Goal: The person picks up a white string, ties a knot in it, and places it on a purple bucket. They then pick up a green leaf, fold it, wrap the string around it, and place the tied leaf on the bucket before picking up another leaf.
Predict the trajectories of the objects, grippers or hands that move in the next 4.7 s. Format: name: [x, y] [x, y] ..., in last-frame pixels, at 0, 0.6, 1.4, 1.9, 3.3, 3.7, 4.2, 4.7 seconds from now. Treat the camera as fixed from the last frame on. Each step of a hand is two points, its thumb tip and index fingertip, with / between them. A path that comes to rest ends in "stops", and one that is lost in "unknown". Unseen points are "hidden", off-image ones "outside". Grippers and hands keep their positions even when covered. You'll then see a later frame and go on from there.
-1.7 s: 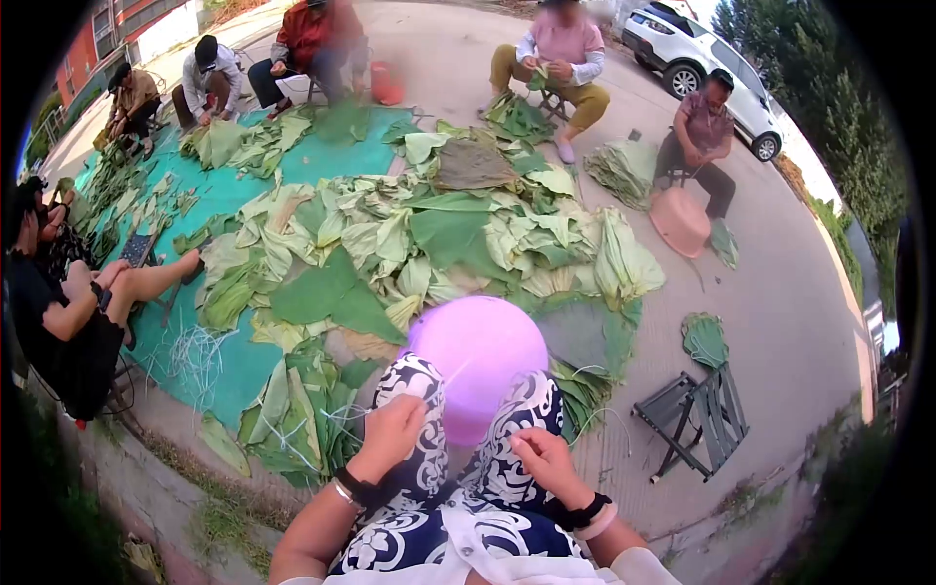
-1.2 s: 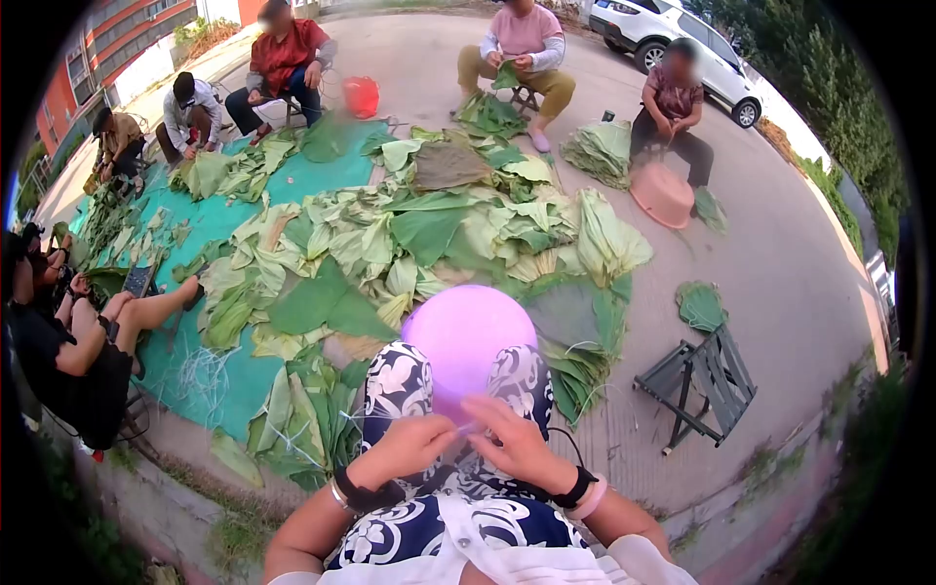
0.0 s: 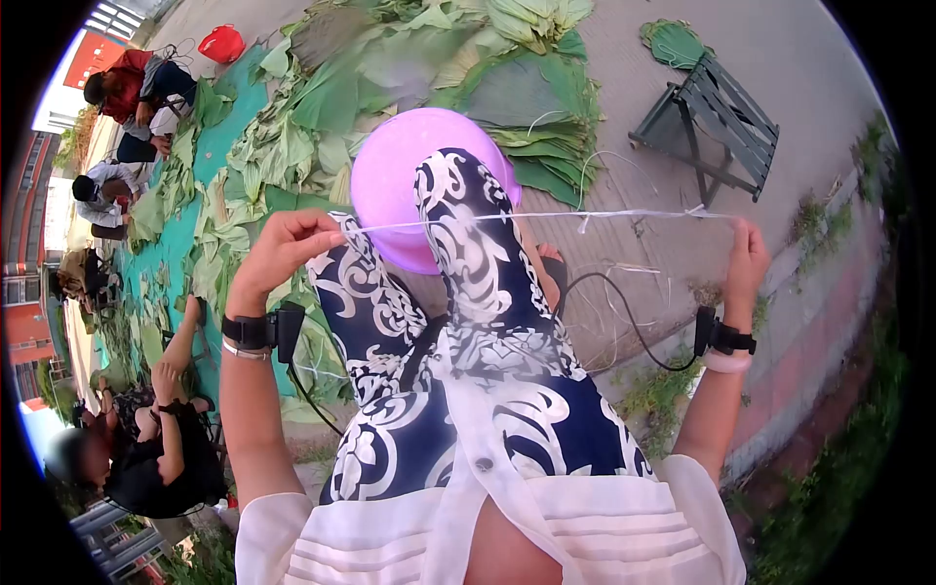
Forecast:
white string: [541, 215] [710, 197] outside [426, 159] [429, 201] [424, 190] stops
left hand: [338, 234]/[337, 241] [357, 173]/[363, 184] [221, 350]/[229, 348] [233, 344]/[242, 343] [240, 317]/[226, 302] [255, 273]/[236, 251] [264, 258]/[242, 240] [260, 262]/[234, 245]
right hand: [742, 220]/[733, 221] [742, 204]/[733, 206] outside [405, 197]/[409, 205] [400, 261]/[410, 258] [366, 211]/[368, 209] [146, 417]/[123, 366] [97, 299]/[111, 268]

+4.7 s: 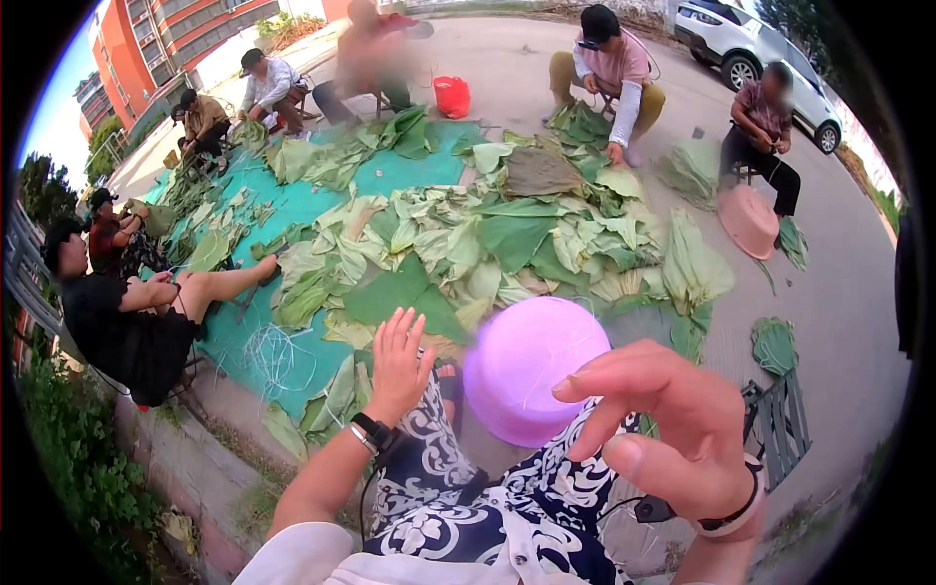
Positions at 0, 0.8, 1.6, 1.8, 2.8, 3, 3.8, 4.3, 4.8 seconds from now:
left hand: [431, 351]/[422, 318] [431, 353]/[419, 320] [436, 352]/[425, 320] [435, 351]/[426, 319] [434, 345]/[427, 318] [433, 343]/[426, 318] [454, 332]/[447, 312] [453, 329]/[437, 307] [434, 342]/[416, 321]
right hand: [613, 442]/[583, 401] [593, 385]/[587, 403] [597, 411]/[593, 431] [593, 419]/[589, 438] [668, 439]/[656, 453] [670, 432]/[662, 437] [639, 444]/[634, 449] [614, 422]/[609, 423] [585, 404]/[581, 405]

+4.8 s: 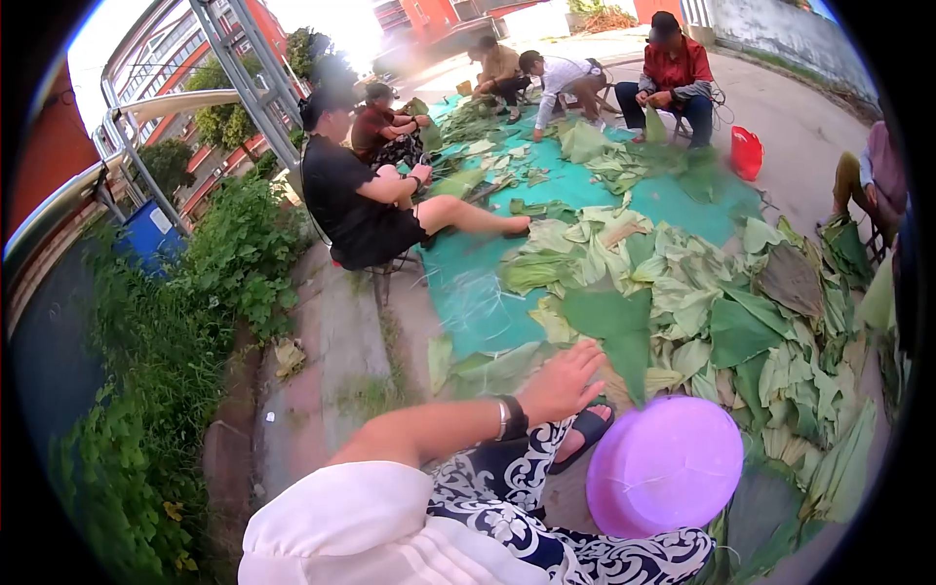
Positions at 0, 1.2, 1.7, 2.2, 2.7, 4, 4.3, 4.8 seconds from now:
left hand: [602, 384]/[602, 356] [570, 373]/[568, 347] [573, 372]/[575, 347] [568, 373]/[571, 349] [569, 375]/[571, 351] [567, 377]/[569, 351] [564, 379]/[567, 355] [560, 379]/[562, 355]
right hand: [666, 530]/[663, 528] [650, 538]/[646, 539] [630, 584]/[629, 584] [637, 582]/[662, 574] [639, 582]/[653, 575] outside [750, 574]/[749, 570] unknown

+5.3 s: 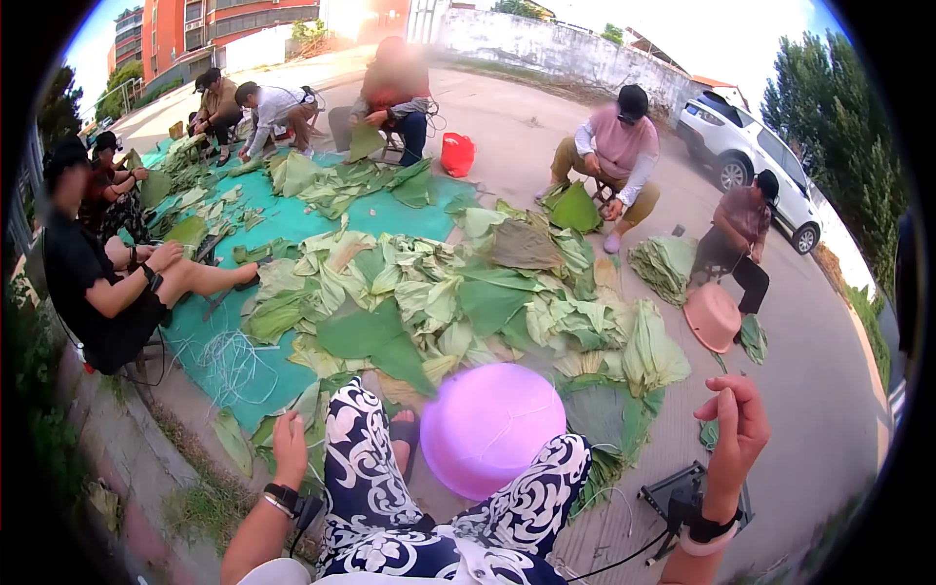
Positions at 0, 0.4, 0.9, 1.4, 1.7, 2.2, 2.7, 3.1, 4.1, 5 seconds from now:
left hand: [302, 427]/[300, 421] [316, 584]/[318, 584] [314, 573]/[316, 572] [297, 542]/[299, 543] [295, 534]/[297, 535] [294, 535]/[296, 537] [296, 535]/[297, 537] [295, 536]/[296, 539] [295, 435]/[291, 425] [368, 384]/[360, 360]
right hand: [728, 393]/[718, 384] [678, 390]/[665, 387] [629, 394]/[619, 388] [585, 507]/[585, 503] [540, 562]/[543, 562] [522, 547]/[526, 547] [596, 539]/[602, 540] [706, 554]/[710, 560] [622, 437]/[623, 442] [536, 436]/[534, 429]

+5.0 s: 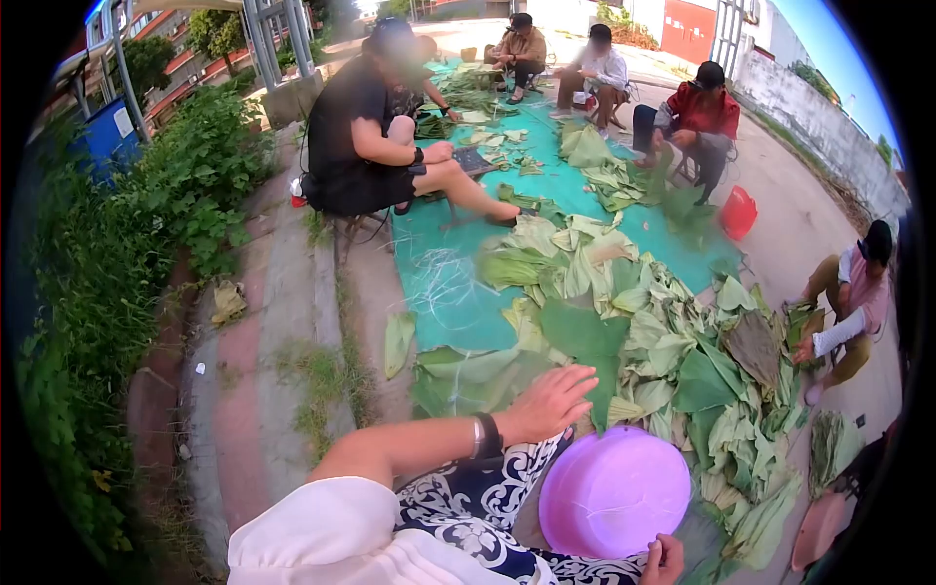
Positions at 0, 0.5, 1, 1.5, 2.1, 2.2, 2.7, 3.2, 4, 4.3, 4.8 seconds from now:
left hand: [585, 406]/[595, 380] [581, 405]/[589, 377] [582, 405]/[589, 378] [581, 404]/[587, 377] [584, 407]/[593, 383] [586, 409]/[595, 387] [587, 412]/[595, 392] [589, 412]/[598, 393] [606, 422]/[616, 405] [614, 421]/[622, 407] [628, 426]/[634, 414]
right hand: [659, 545]/[663, 537] [657, 538]/[658, 532] [657, 537]/[658, 532] [654, 538]/[653, 539] [720, 551]/[740, 532] [758, 563]/[796, 533] unknown

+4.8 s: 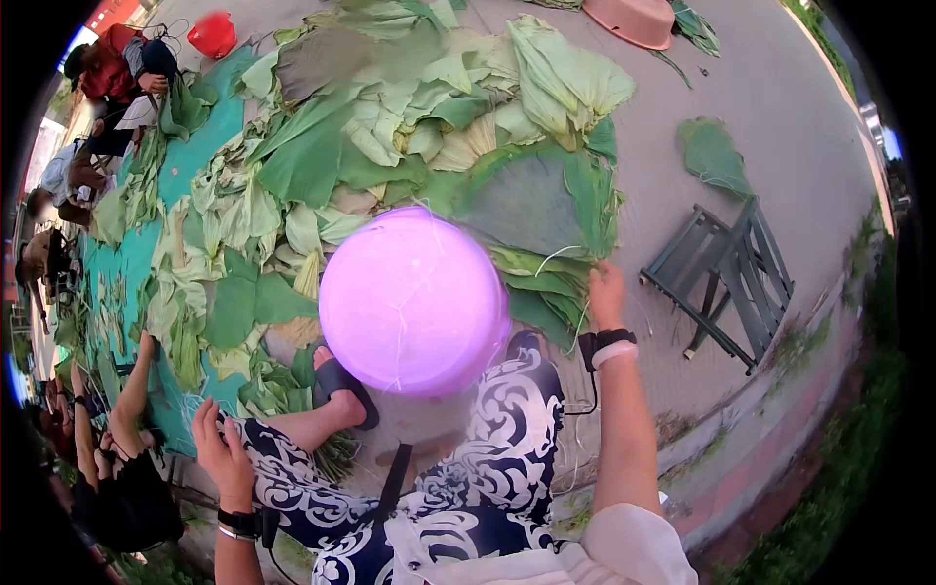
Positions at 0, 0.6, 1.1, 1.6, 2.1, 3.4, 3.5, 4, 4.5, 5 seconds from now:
large dark green folded leaf: [538, 202] [538, 202] [533, 199] [534, 200] [533, 200] [468, 145] [449, 145] [347, 266] [276, 383] [299, 412]
right hand: [593, 271]/[600, 263] [588, 251]/[592, 254] [575, 252]/[584, 251] [581, 253]/[588, 252] [587, 249]/[600, 249] [585, 144]/[573, 159] [596, 147]/[581, 163] [571, 340]/[537, 339] [372, 540]/[379, 512] outside

